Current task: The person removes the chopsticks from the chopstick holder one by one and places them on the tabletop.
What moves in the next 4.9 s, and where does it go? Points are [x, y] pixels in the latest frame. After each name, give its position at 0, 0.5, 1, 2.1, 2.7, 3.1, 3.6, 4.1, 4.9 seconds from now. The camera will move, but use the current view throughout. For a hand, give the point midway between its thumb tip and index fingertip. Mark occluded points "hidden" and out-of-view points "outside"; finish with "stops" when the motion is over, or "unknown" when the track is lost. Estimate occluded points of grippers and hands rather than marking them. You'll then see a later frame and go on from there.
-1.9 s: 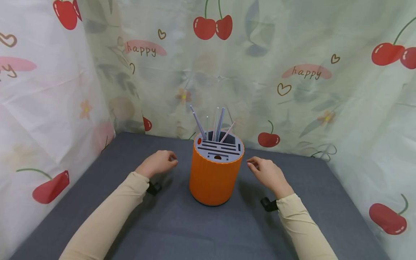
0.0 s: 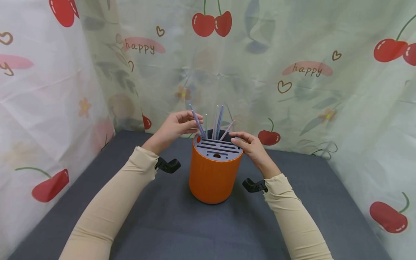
light blue chopstick: [196, 120] [194, 109] [159, 85] [175, 183] stops
purple chopstick: hidden [198, 124] [198, 124] [198, 124] [198, 124] [198, 124] [198, 124] [198, 125] [199, 102]
left hand: [201, 122] [195, 101] [157, 63] [182, 161] [182, 162] [183, 162] [188, 129] [201, 128] [201, 98]

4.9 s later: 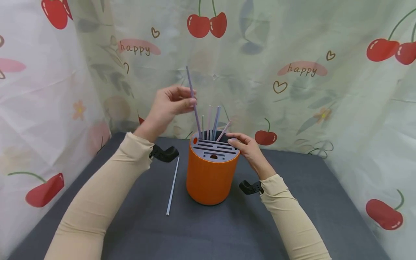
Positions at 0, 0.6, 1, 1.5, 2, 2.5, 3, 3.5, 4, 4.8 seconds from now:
purple chopstick: [194, 103] [164, 122] [166, 171] [163, 181] stops
left hand: [196, 99] [165, 103] [171, 151] [170, 163] [172, 165] [171, 165] [171, 163] [181, 124] [201, 125] [202, 130]

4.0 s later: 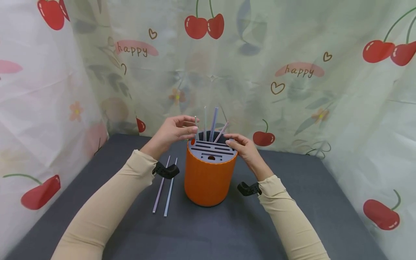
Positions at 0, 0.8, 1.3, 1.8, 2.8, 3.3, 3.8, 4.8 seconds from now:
pale green chopstick: [197, 128] [197, 127] [166, 83] [151, 158] [148, 186] stops
left hand: [198, 126] [199, 131] [162, 63] [158, 131] [159, 163] [159, 163] [166, 130] [205, 117]

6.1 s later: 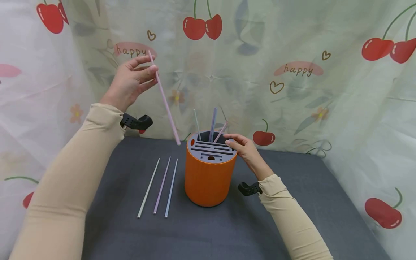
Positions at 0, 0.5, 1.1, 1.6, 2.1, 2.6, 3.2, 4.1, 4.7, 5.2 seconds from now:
pink chopstick: [164, 97] [141, 160] [134, 189] stops
pale green chopstick: [198, 125] [198, 125] [198, 125] [198, 125] [198, 125] [198, 125] [198, 125] [195, 119] [152, 111] [141, 176]
left hand: [159, 66] [149, 128] [148, 160] [150, 164] [150, 164] [153, 144] [190, 114] [195, 108] [147, 80] [152, 147]

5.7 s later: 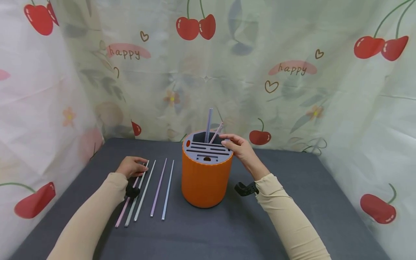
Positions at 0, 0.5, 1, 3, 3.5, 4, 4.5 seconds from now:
purple chopstick: [208, 126] [208, 126] [208, 126] [170, 88] [148, 168] [149, 190] [151, 192]
left hand: [150, 164] [152, 166] [152, 166] [164, 62] [157, 135] [159, 161] [161, 164]

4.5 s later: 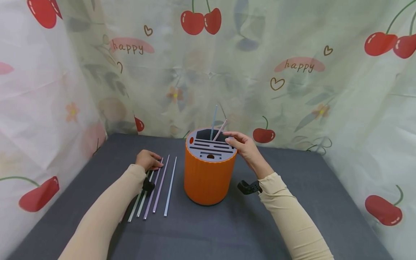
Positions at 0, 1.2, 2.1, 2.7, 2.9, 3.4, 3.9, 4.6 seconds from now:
light blue chopstick: [214, 123] [213, 123] [196, 93] [161, 151] [164, 174] [164, 186] stops
left hand: [164, 161] [212, 105] [190, 66] [164, 120] [169, 144] [173, 159] [173, 162] unknown

